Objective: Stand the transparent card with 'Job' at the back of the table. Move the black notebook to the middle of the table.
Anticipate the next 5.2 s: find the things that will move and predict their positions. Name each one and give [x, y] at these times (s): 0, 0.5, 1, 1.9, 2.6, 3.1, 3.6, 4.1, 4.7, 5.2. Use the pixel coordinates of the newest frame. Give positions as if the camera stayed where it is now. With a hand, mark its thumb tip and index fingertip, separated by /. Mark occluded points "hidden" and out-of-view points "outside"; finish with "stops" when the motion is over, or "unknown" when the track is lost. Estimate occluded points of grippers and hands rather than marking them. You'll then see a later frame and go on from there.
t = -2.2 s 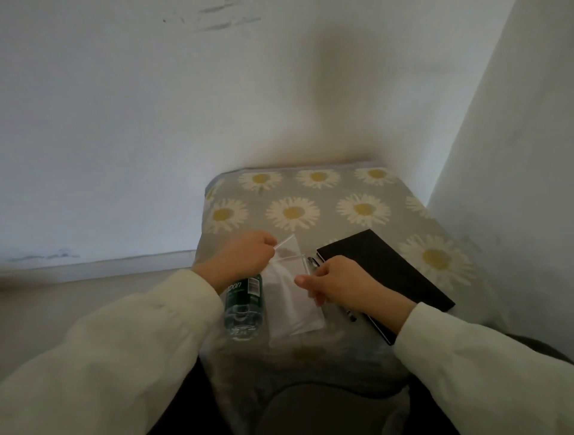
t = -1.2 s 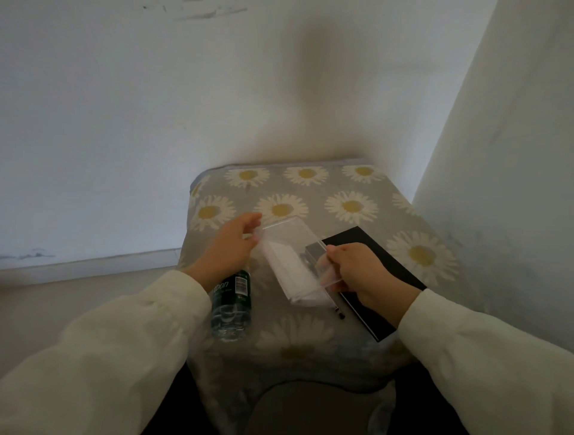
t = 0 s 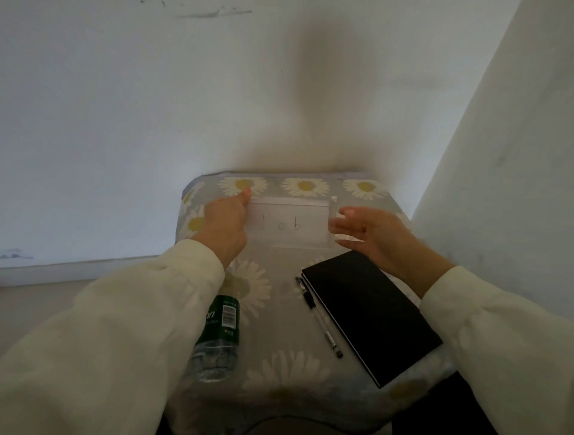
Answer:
transparent card stand with 'Job' label: [288, 222] [298, 202] [301, 200] [300, 189] stops
black notebook: [370, 312] [370, 312] [370, 312] [370, 312] [370, 312] [370, 312] [370, 312] [370, 312] [374, 308] [371, 267]
black and clear pen: [318, 316] [318, 316] [318, 316] [318, 316] [318, 316] [318, 316] [318, 319] [312, 319] [318, 325] [317, 328]
left hand: [250, 185]/[243, 198] [263, 195]/[257, 190] [266, 234]/[258, 206] [276, 226]/[261, 195] [283, 234]/[281, 212] [309, 301]/[326, 296] [306, 319]/[327, 313] [291, 330]/[320, 314] [304, 332]/[328, 316] [335, 305]/[322, 258]
right hand: [345, 213]/[337, 215] [335, 212]/[333, 212] [338, 212]/[334, 211] [324, 221]/[325, 198] [324, 223]/[336, 212] [331, 277]/[337, 260] [323, 319]/[336, 275] [333, 325]/[334, 275] [348, 323]/[338, 276] [373, 256]/[369, 241]

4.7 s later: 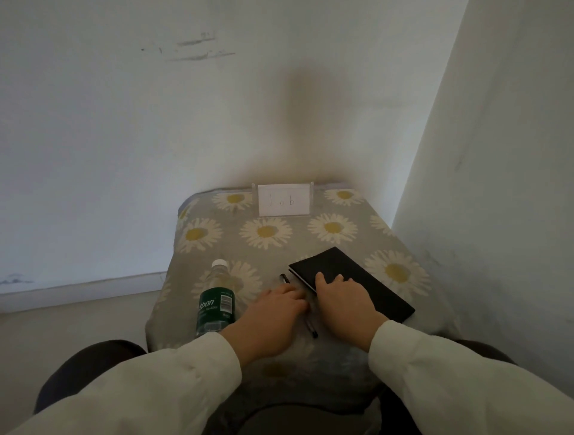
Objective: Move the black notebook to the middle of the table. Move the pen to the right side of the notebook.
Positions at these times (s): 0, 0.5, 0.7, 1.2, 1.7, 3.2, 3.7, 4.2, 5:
black notebook: [351, 293] [341, 254] [342, 248] [329, 240] [312, 240] [302, 242] [300, 248] stops
left hand: [291, 315]/[310, 302] [315, 289]/[303, 252] [314, 277]/[295, 255] [297, 239]/[298, 237] [304, 247]/[290, 233] unknown
right hand: [329, 309]/[319, 269] [343, 245]/[340, 234] [360, 225]/[352, 213] [357, 225]/[348, 227] [336, 242]/[335, 237] [311, 271]/[326, 244] [310, 275]/[325, 247] [310, 274]/[323, 247] [298, 308]/[311, 312]

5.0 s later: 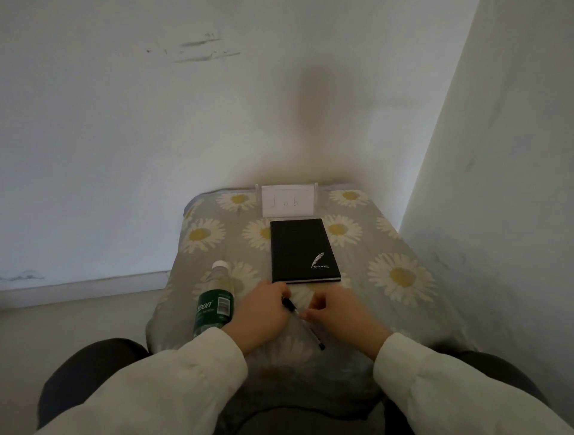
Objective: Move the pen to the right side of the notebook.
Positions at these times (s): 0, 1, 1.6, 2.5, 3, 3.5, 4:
black and clear pen: [302, 319] [326, 288] [369, 256] [363, 252] [364, 254] [364, 253] [361, 250]
left hand: [285, 300]/[292, 289] [323, 299]/[320, 260] [373, 277]/[373, 256] [349, 272]/[330, 242] [349, 273]/[330, 242] [349, 274]/[330, 243] [349, 271]/[332, 237]
right hand: [298, 312]/[312, 316] [329, 295]/[331, 302] [374, 261]/[371, 265] [369, 255]/[370, 262] [368, 257]/[369, 263] [366, 259]/[371, 252] [365, 257]/[371, 249]

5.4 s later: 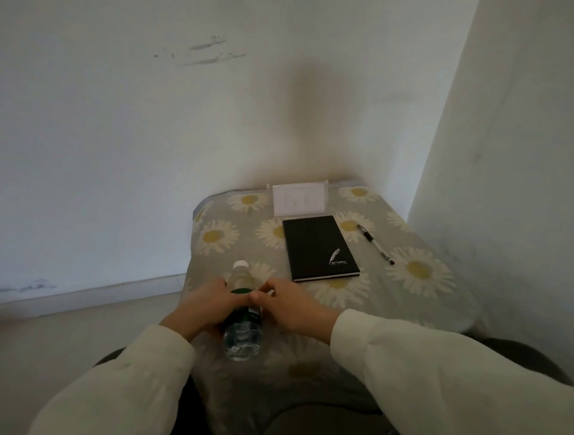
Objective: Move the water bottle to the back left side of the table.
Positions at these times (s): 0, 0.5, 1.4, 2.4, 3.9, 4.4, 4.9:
water bottle with green label: [242, 310] [243, 300] [249, 242] [245, 216] [243, 207] stops
left hand: [260, 291]/[238, 292] [257, 285]/[239, 283] [260, 247]/[242, 219] [257, 239]/[240, 217] [271, 245]/[233, 211] [272, 245]/[234, 212] [275, 247]/[237, 214]
right hand: [249, 291]/[255, 296] [250, 292]/[256, 285] [245, 282]/[255, 255] [253, 230]/[248, 236] [235, 233]/[250, 223] [234, 229]/[248, 221] [249, 244]/[252, 231]

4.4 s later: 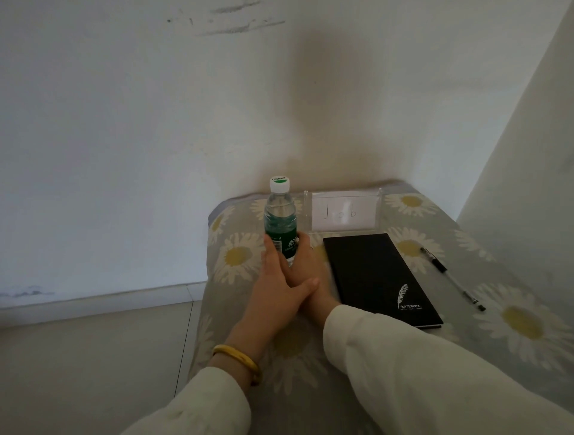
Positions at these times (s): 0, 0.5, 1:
left hand: [319, 278]/[268, 231] [324, 283]/[272, 234] [360, 291]/[310, 250]
right hand: [266, 251]/[283, 239] [284, 272]/[287, 253] [300, 283]/[303, 265]

